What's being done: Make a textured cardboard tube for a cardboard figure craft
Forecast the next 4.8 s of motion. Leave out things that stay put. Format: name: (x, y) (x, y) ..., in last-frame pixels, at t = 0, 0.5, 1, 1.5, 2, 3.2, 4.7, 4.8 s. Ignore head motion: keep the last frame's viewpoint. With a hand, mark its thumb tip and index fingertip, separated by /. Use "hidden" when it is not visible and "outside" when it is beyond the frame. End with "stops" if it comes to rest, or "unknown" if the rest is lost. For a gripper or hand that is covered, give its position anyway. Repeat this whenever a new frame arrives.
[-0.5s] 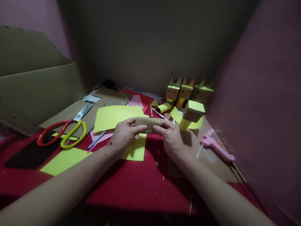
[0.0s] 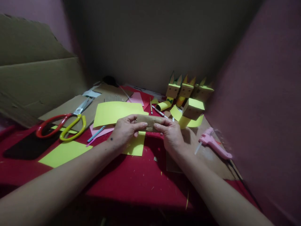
left hand: (148, 124)/(147, 119) (148, 126)/(149, 124) (149, 125)/(150, 124) (150, 127)/(150, 124) (150, 125)/(151, 123) (147, 127)/(148, 126) (153, 144)/(151, 105) (155, 138)/(152, 112)
right hand: (154, 125)/(155, 123) (155, 125)/(159, 130) (156, 125)/(157, 127) (155, 125)/(159, 124) (154, 124)/(157, 123) (157, 125)/(159, 124) (162, 125)/(164, 119) (161, 126)/(162, 120)

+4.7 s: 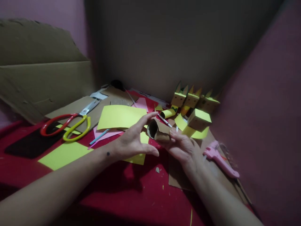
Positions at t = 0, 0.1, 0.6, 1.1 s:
left hand: (158, 153)/(159, 113) (160, 148)/(159, 119) (160, 149)/(160, 124) (158, 143)/(160, 124)

